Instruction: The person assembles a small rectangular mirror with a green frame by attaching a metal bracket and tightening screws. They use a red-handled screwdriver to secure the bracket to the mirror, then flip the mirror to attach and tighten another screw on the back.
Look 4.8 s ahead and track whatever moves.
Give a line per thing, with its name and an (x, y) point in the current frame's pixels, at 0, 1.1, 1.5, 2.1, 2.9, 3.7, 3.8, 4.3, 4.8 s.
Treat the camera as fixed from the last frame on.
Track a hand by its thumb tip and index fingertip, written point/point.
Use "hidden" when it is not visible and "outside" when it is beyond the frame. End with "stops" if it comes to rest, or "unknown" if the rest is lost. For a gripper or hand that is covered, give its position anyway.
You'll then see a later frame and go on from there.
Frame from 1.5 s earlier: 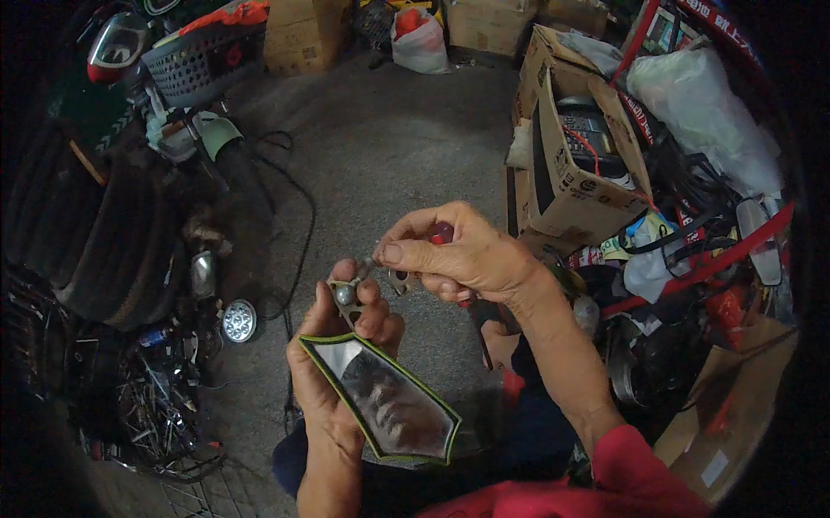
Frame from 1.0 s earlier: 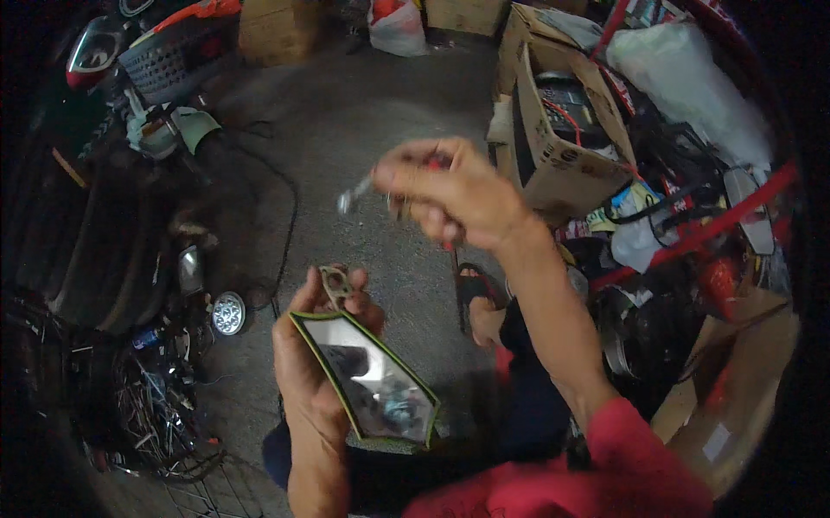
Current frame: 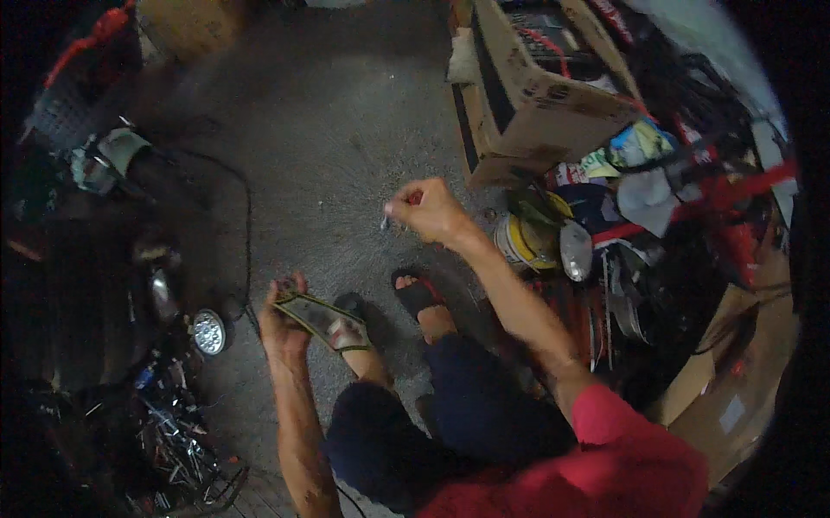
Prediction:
green-framed mirror: (324, 321) (375, 301) (378, 319) (372, 337) (373, 337) (380, 332) stops
metal ball-head stud: (385, 220) (367, 255) stops
oval metal bracket plate: hidden hidden (385, 255) (383, 254) (387, 258) (370, 295) (370, 301) stops
red-handled screwdriver: (415, 199) hidden hidden hidden hidden (407, 257) stops
left hand: (268, 281)/(281, 279) (359, 268)/(356, 270) (366, 293)/(362, 288) (357, 313)/(354, 305) (357, 313)/(355, 307) (361, 305)/(362, 301) stops
right hand: (388, 209)/(395, 210) (380, 257)/(381, 253) (388, 247)/(391, 241) (398, 271)/(404, 267) (389, 266)/(389, 255) (373, 294)/(367, 292) (373, 300)/(368, 299) (371, 302)/(366, 298) (366, 300)/(365, 298)

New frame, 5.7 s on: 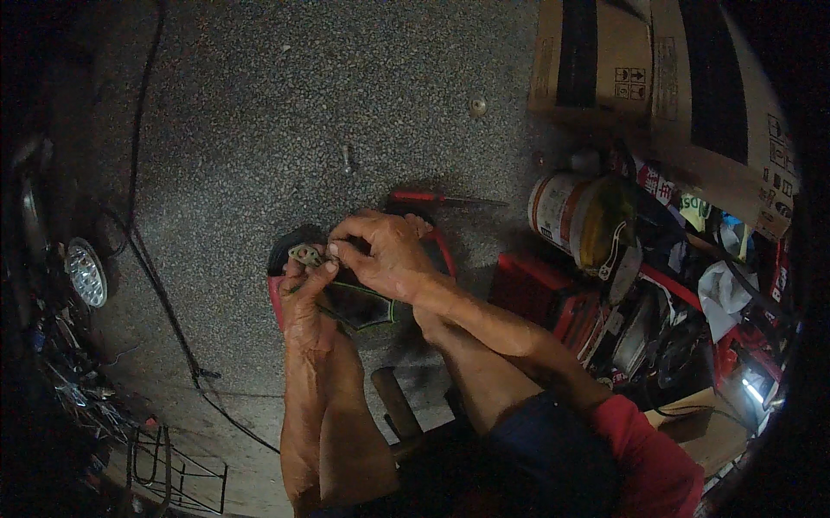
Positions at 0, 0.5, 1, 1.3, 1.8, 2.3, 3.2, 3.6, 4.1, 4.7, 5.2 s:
green-framed mirror: (353, 303) (350, 304) (349, 304) (353, 300) (355, 312) (358, 345) (355, 338) (351, 337) (357, 329) (351, 322) (352, 322)
metal ball-head stud: (348, 158) (348, 158) (348, 158) (349, 156) (364, 180) (329, 252) (335, 252) (337, 252) (332, 244) (316, 239) (317, 239)
oval metal bracket plate: (331, 254) (331, 256) (331, 254) (346, 251) (372, 174) (372, 174) (372, 174) (372, 174) (372, 174) (369, 179) (356, 214)
left hand: (332, 268)/(318, 248) (327, 269)/(314, 245) (317, 266)/(304, 243) (335, 262)/(324, 239) (315, 254)/(314, 241) (328, 271)/(334, 260) (299, 268)/(326, 255) (287, 266)/(325, 251) (321, 262)/(323, 261) (302, 260)/(310, 252) (305, 260)/(314, 251)
right hand: (333, 248)/(336, 242) (340, 237)/(346, 231) (360, 203)/(365, 196) (345, 167)/(361, 155) (364, 190)/(366, 169) (340, 246)/(340, 226) (344, 251)/(347, 230) (345, 251)/(350, 229) (370, 208)/(376, 200) (371, 188)/(378, 173) (369, 208)/(338, 200)

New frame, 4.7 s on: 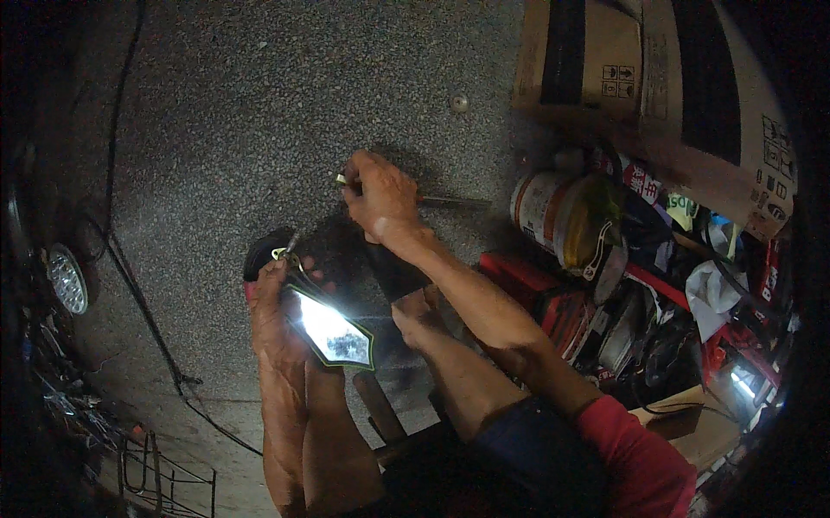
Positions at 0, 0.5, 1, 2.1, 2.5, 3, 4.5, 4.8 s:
green-framed mirror: (328, 328) (329, 328) (327, 327) (332, 327) (338, 339) (341, 344) (337, 340) (334, 332)
metal ball-head stud: (290, 243) (291, 244) (292, 243) (294, 246) (315, 268) (314, 265) (312, 257) (304, 253)
oval metal bracket plate: (345, 180) (327, 219) (326, 219) (311, 244) (312, 272) (310, 267) (298, 263) (294, 258)
left hand: (276, 265)/(285, 256) (280, 264)/(289, 255) (278, 263)/(288, 259) (283, 262)/(290, 259) (305, 280)/(305, 261) (309, 283)/(313, 261) (296, 271)/(299, 265) (293, 264)/(301, 264)
right hand: (348, 189)/(354, 173) (341, 211)/(310, 203) (350, 212)/(302, 214) (336, 254)/(318, 231) (331, 272)/(307, 256) (326, 271)/(331, 260) (311, 275)/(308, 248) (319, 246)/(339, 209)

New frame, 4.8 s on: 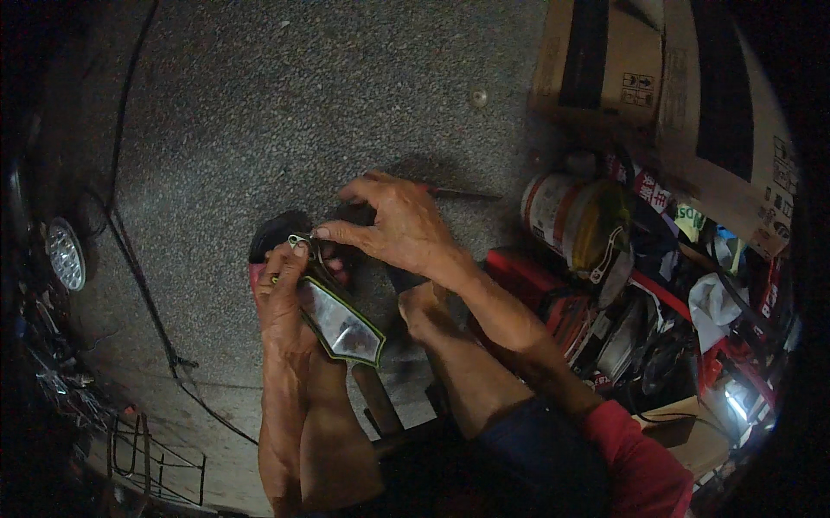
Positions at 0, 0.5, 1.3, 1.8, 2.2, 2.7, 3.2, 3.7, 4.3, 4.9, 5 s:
green-framed mirror: (338, 321) (332, 332) (330, 315) (330, 317) (332, 320) (334, 321) (333, 319) (333, 317) (317, 306) (304, 311) (302, 311)
metal ball-head stud: (311, 238) (306, 233) (318, 241) hidden hidden hidden hidden hidden hidden (332, 246) (328, 246)
oval metal bracket plate: (302, 242) (301, 244) (310, 242) (307, 248) (311, 249) (311, 247) (311, 247) (313, 246) (317, 253) stops
small metal screw: hidden hidden (329, 235) (315, 252) (313, 253) (312, 254) (316, 248) (315, 246) (321, 258) (325, 269) (321, 268)
left hand: (300, 249)/(307, 249) (287, 250)/(302, 247) (314, 252)/(309, 238) (316, 257)/(311, 241) (319, 259)/(313, 240) (322, 261)/(319, 243) (320, 258)/(315, 243) (319, 262)/(314, 243) (324, 270)/(314, 247) (320, 276)/(303, 244) (318, 275)/(300, 243)
right hand: (328, 231)/(350, 195) (377, 192)/(381, 181) (337, 231)/(339, 218) (326, 258)/(317, 248) (324, 257)/(317, 248) (330, 255)/(319, 247) (332, 251)/(329, 241) (324, 250)/(325, 238) (334, 262)/(328, 246) (337, 278)/(345, 263) (334, 278)/(343, 263)

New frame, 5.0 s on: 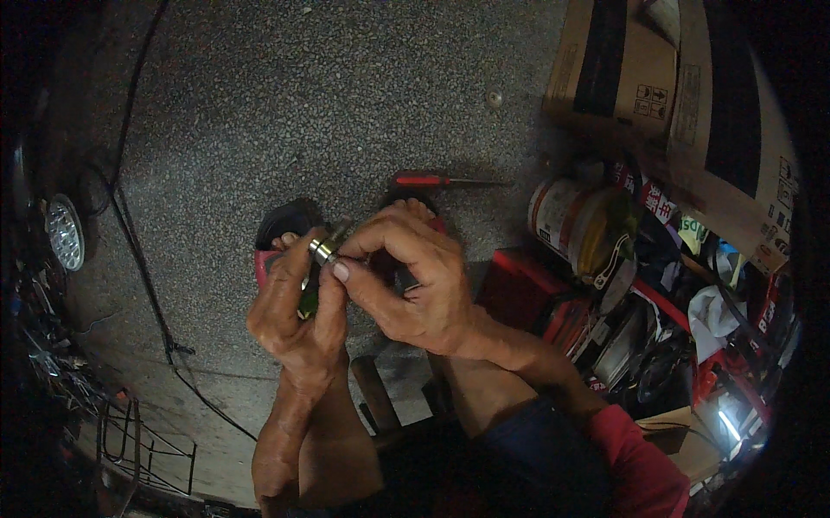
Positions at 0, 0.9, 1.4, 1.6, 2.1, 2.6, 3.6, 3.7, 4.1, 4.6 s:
small metal screw: (332, 259) (328, 247) (325, 245) (324, 244) hidden hidden (321, 247) stops
right hand: (345, 269)/(355, 255) (337, 254)/(352, 246) (331, 254)/(352, 248) (330, 253)/(351, 244) (332, 249)/(351, 239) (333, 253)/(351, 248) (330, 257)/(345, 243) stops

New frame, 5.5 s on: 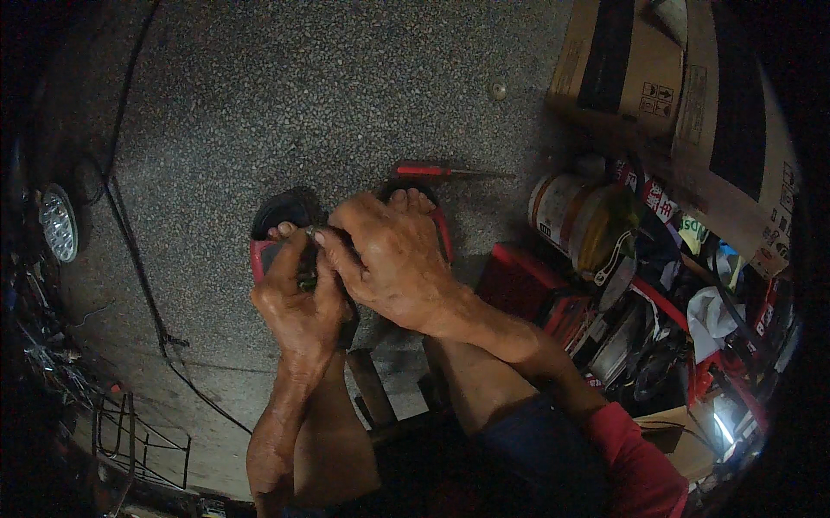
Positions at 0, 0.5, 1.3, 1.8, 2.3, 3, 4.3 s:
green-framed mirror: (311, 287) (311, 288) (324, 332) (320, 332) (336, 320) (348, 303) (334, 324)
oval metal bracket plate: (313, 232) (311, 231) (300, 232) (292, 231) (290, 223) (297, 220) (302, 227)
small metal screw: hidden hidden hidden (321, 215) (303, 245) (309, 230) (306, 240)
left hand: (317, 252)/(306, 232) (319, 250)/(308, 232) (285, 238)/(297, 231) (283, 238)/(291, 234) (283, 242)/(289, 227) (295, 236)/(297, 226) (294, 243)/(294, 226)
right hand: (327, 237)/(345, 231) (326, 237)/(346, 231) (304, 156)/(302, 148) (336, 219)/(328, 211) (315, 249)/(304, 241) (322, 235)/(324, 231) (319, 249)/(321, 240)

